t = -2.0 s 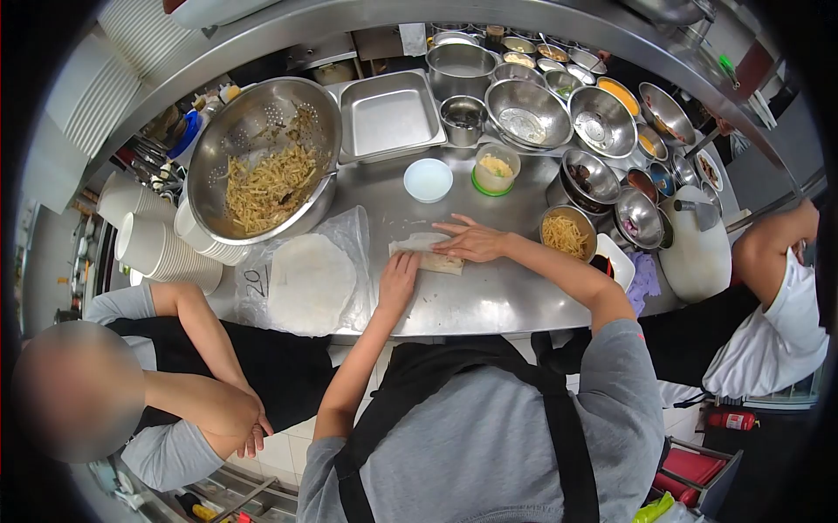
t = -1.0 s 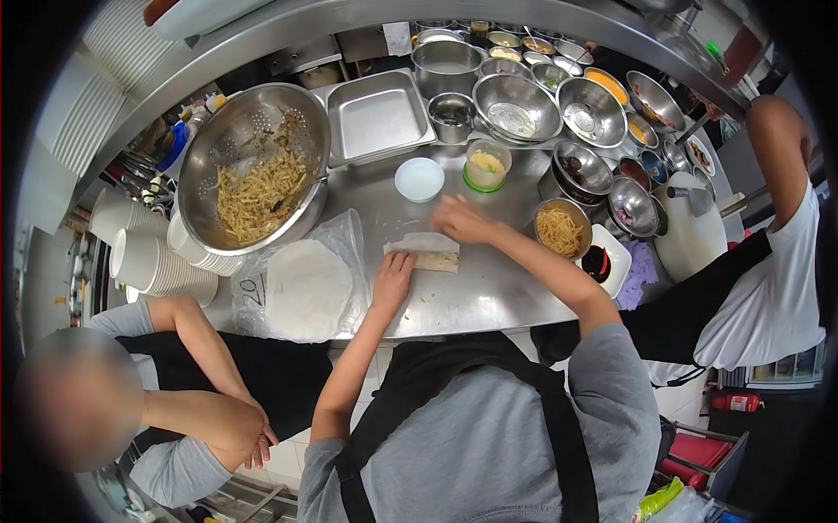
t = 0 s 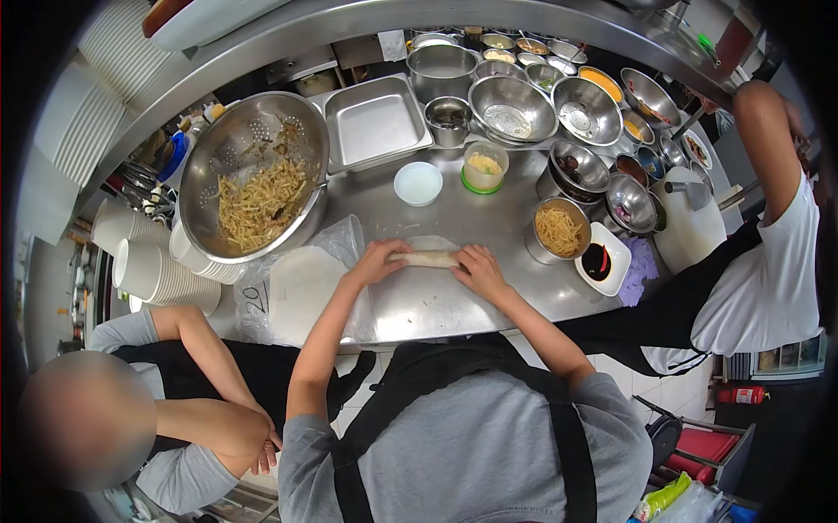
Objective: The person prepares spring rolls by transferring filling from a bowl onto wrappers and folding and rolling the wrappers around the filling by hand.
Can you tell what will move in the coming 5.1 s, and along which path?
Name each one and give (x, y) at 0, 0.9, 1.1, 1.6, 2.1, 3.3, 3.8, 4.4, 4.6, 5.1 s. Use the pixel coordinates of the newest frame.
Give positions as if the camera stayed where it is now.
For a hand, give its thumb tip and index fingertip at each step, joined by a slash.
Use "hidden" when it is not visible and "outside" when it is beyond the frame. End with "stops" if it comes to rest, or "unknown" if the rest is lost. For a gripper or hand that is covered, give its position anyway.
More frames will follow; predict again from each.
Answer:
spring roll: (427, 258) (441, 245) (426, 242) (434, 236) (436, 230) hidden hidden hidden hidden (399, 129)
left hand: (403, 263)/(408, 252) (414, 246)/(425, 234) (418, 252)/(427, 234) (417, 245)/(432, 230) (420, 231)/(430, 218) (380, 107)/(386, 106) (405, 122)/(401, 115) (473, 291)/(478, 275) (612, 250)/(614, 233) (614, 326)/(620, 316)
right hand: (456, 272)/(454, 257) (455, 240)/(458, 233) (452, 238)/(450, 228) (450, 249)/(440, 226) (452, 226)/(448, 222) (505, 275)/(508, 256) (513, 284)/(513, 269) (434, 295)/(420, 282) (413, 316)/(398, 303) (395, 317)/(386, 302)

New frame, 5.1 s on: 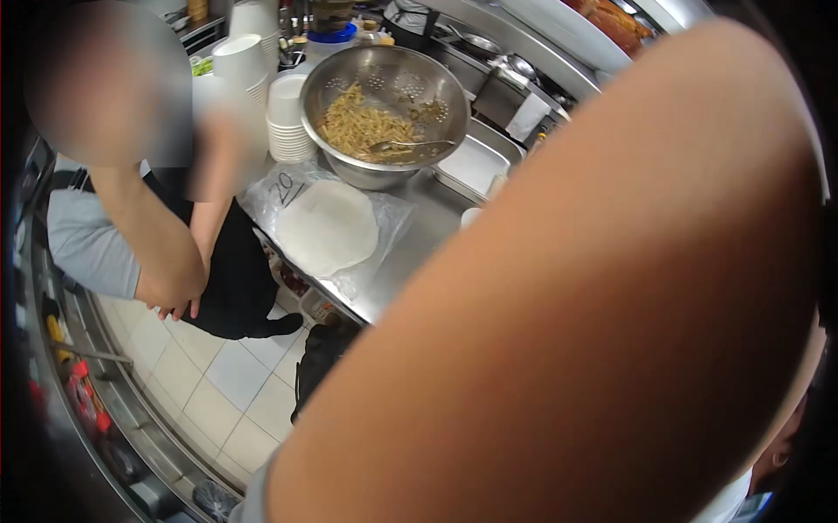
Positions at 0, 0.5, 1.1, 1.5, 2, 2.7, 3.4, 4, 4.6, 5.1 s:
round white spring roll wrapper: (327, 228) (327, 228) (335, 228) (343, 206) (432, 281) (432, 289) stops
left hand: (571, 414)/(575, 412) (518, 232)/(531, 241) (335, 206)/(346, 194) (328, 175)/(325, 168) (413, 233)/(418, 242) (391, 276)/(402, 263) (358, 201)/(353, 188) (343, 161)/(329, 157) stops
right hand: (407, 296)/(406, 281) (373, 218)/(376, 209) (355, 214)/(356, 212) (373, 228)/(373, 217) (470, 274)/(471, 275) (474, 284)/(490, 272) (423, 143)/(423, 143) (432, 142)/(417, 142) (424, 135)/(413, 134) (410, 128)/(411, 130)

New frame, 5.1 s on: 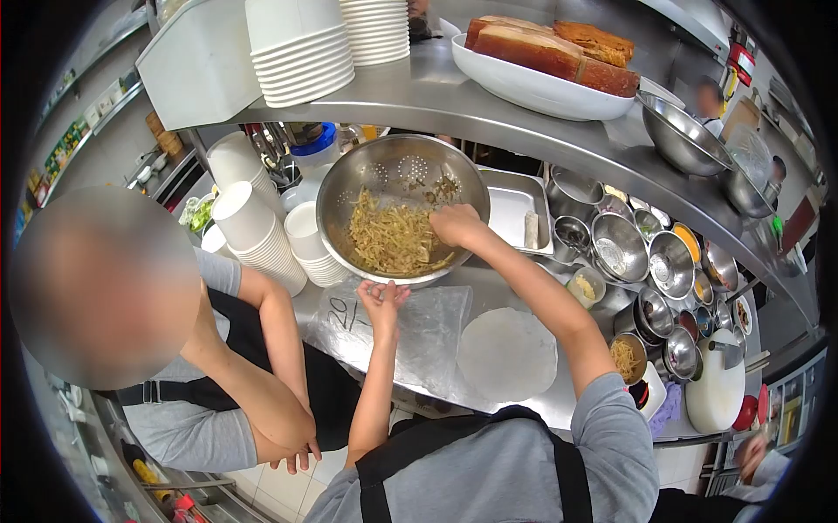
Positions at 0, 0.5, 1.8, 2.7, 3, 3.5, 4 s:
metal spoon: (435, 241) (442, 237) (432, 217) (528, 342) (523, 349) (539, 313) (438, 233)
portion of shredded vegetable filling: hidden hidden (403, 222) (507, 351) (510, 368) stops
left hand: (390, 281)/(375, 281) (392, 283)/(353, 274) (389, 232)/(387, 221) (496, 357)/(495, 344) (505, 359)/(517, 351) (483, 341)/(490, 334) (391, 264)/(395, 252)
right hand: (439, 230)/(440, 230) (455, 225)/(457, 230) (449, 214)/(441, 214) (549, 336)/(544, 338) (535, 341)/(537, 345) (571, 310)/(570, 310) (450, 230)/(452, 231)

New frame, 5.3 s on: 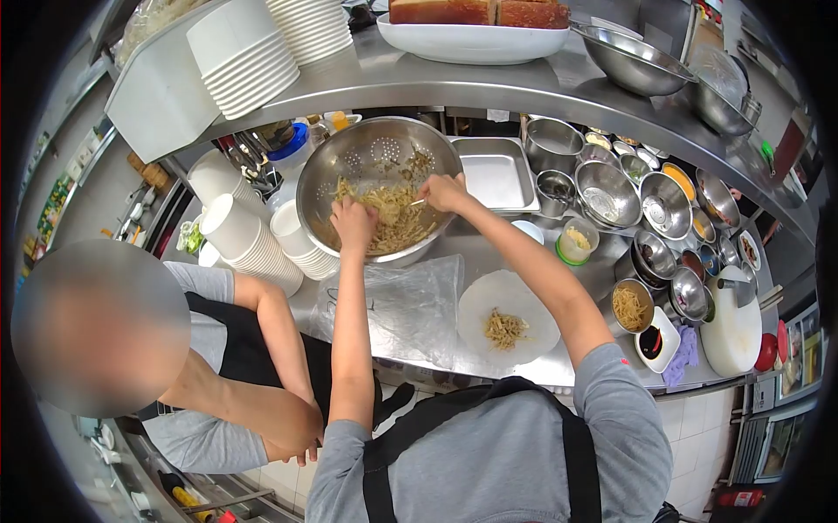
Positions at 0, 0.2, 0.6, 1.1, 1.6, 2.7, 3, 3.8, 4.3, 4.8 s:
metal spoon: (414, 203) (417, 202) (517, 271) (536, 311) (446, 203) (419, 224) stops
left hand: (371, 217)/(368, 214) (378, 212)/(376, 209) (473, 286)/(477, 279) (515, 329)/(523, 321) (465, 320)/(473, 312) (489, 324)/(496, 319) (491, 333)/(495, 316) (484, 329)/(487, 322) (491, 326)/(491, 304) (500, 334)/(506, 319)
right hand: (428, 199)/(419, 202) (436, 198)/(427, 198) (545, 260)/(537, 261) (551, 303)/(553, 305) (486, 205)/(480, 199) (521, 332)/(520, 323) (503, 342)/(507, 312) (504, 336)/(504, 328) (503, 316)/(507, 313) (525, 329)/(525, 326)

